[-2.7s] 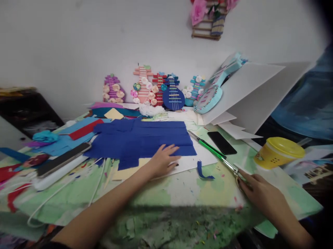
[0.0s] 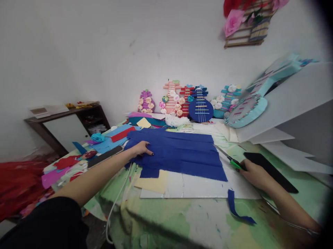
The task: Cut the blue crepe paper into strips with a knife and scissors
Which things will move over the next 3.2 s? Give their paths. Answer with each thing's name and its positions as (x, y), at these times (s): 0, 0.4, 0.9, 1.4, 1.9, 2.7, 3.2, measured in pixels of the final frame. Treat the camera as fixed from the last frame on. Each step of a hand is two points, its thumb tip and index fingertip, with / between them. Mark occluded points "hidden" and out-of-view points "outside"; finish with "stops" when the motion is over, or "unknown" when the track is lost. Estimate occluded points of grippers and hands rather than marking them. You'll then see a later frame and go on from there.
stack of blue crepe paper squares: hidden (148, 154) (167, 155) (164, 156) (148, 166) (177, 185) (177, 185)

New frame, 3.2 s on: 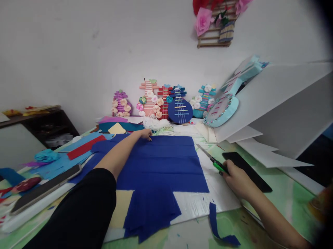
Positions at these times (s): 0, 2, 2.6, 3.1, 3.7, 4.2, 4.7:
green utility knife: (217, 165) (225, 178) stops
gold-handled scissors: (250, 210) (250, 210) (285, 242) (212, 228) (185, 167) (179, 161) (184, 161)
large blue crepe paper sheet: (151, 160) (131, 152) stops
stack of blue crepe paper squares: (151, 211) (157, 203) (152, 182) (150, 181) (149, 182) (144, 186) (144, 186)
left hand: (154, 136)/(153, 133) (165, 234)/(170, 196) (157, 189)/(161, 162) (155, 168)/(156, 162) (154, 164)/(155, 159) (153, 165)/(152, 164) (146, 157)/(154, 153)
right hand: (223, 172)/(222, 170) (234, 172)/(228, 167) outside (190, 233)/(199, 230) (170, 176)/(179, 173) (165, 168)/(176, 166) (164, 172)/(177, 166)

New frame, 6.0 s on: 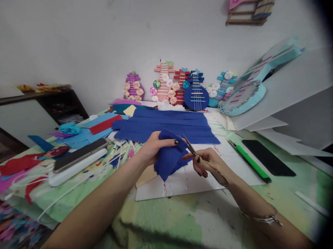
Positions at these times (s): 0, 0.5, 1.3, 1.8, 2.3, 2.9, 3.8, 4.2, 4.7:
blue crepe paper square: (171, 155) (171, 154) (171, 154) (171, 154) (171, 154) (172, 154) (173, 161) (175, 159) (175, 158)
left hand: (180, 142)/(181, 141) (179, 142)/(180, 141) (178, 142)/(176, 140) (179, 141)/(177, 139) (178, 142)/(178, 141) (178, 142)/(181, 141) (187, 154)/(184, 151) (184, 147)/(181, 147) (184, 146)/(184, 146)
right hand: (192, 156)/(182, 162) (192, 159)/(186, 165) (190, 159)/(196, 172) (189, 160)/(196, 172) (188, 161)/(201, 173) (187, 161)/(190, 171) (189, 158)/(191, 157) (188, 158)/(192, 162) (186, 164)/(190, 169)

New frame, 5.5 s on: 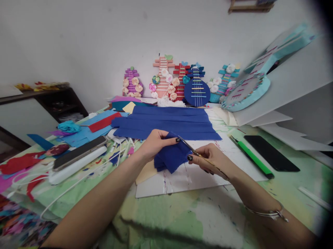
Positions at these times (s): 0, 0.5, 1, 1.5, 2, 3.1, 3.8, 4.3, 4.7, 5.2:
blue crepe paper square: (175, 153) (175, 154) (175, 154) (175, 154) (175, 154) (176, 160) (176, 160) (176, 161) (177, 163) (177, 164)
left hand: (182, 140)/(180, 141) (182, 141)/(180, 142) (181, 141)/(179, 142) (181, 141)/(178, 142) (181, 141)/(179, 142) (186, 149)/(185, 148) (185, 149)/(184, 149) (185, 149)/(185, 149) (188, 152)/(186, 152) (188, 153)/(186, 153)

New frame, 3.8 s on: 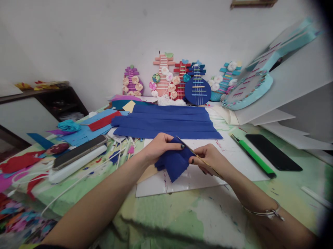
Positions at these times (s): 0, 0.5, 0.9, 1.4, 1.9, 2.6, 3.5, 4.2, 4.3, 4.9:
gold-handled scissors: (198, 156) (198, 156) (197, 157) (196, 157) (203, 145) (208, 144) (210, 143) (216, 138) (216, 139) (203, 145)
blue crepe paper square: (176, 159) (176, 160) (177, 162) (177, 163) (178, 154) (191, 153) (208, 158) (204, 158) stops
left hand: (185, 148)/(185, 148) (186, 148)/(185, 148) (189, 151)/(186, 151) (189, 152)/(187, 152) (183, 137)/(180, 140) (190, 151)/(189, 143) (176, 147)/(172, 139) (179, 135)/(174, 139) (179, 134)/(173, 138) (177, 131)/(174, 132)
right hand: (184, 161)/(194, 168) (185, 161)/(195, 167) (184, 162)/(196, 168) (183, 161)/(196, 168) (190, 145)/(198, 156) (197, 146)/(200, 147) (208, 146)/(207, 145) (211, 138)/(209, 136) (208, 137)/(208, 138) (190, 151)/(193, 150)

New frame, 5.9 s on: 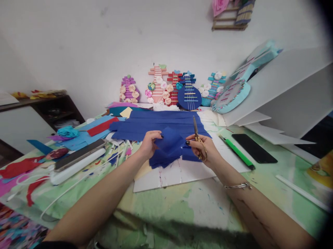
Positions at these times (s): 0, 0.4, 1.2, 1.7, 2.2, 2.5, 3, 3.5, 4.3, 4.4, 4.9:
gold-handled scissors: (198, 138) (191, 151) (193, 146) (188, 150) (186, 151) (186, 151) (189, 146) (189, 148) (201, 140) (204, 139) (203, 135)
blue crepe paper square: (171, 143) (179, 179) (170, 155) (166, 153) (167, 153) (166, 152) (166, 150) (164, 149) (188, 158) (199, 156) (192, 154)
left hand: (164, 134)/(162, 136) (182, 162)/(186, 156) (176, 141)/(174, 142) (175, 137)/(174, 139) (175, 137)/(173, 139) (174, 137)/(173, 140) (173, 135)/(171, 137) (172, 136)/(170, 136) (172, 139)/(172, 140) (169, 142)/(169, 140) (167, 148)/(166, 144)
right hand: (187, 143)/(189, 140) (185, 164)/(186, 154) (185, 142)/(187, 153) (177, 153)/(186, 160) (176, 153)/(185, 160) (175, 154)/(184, 161) (180, 145)/(184, 156) (179, 149)/(182, 158) (199, 147)/(198, 145) (205, 146)/(203, 144) (201, 139)/(200, 137)

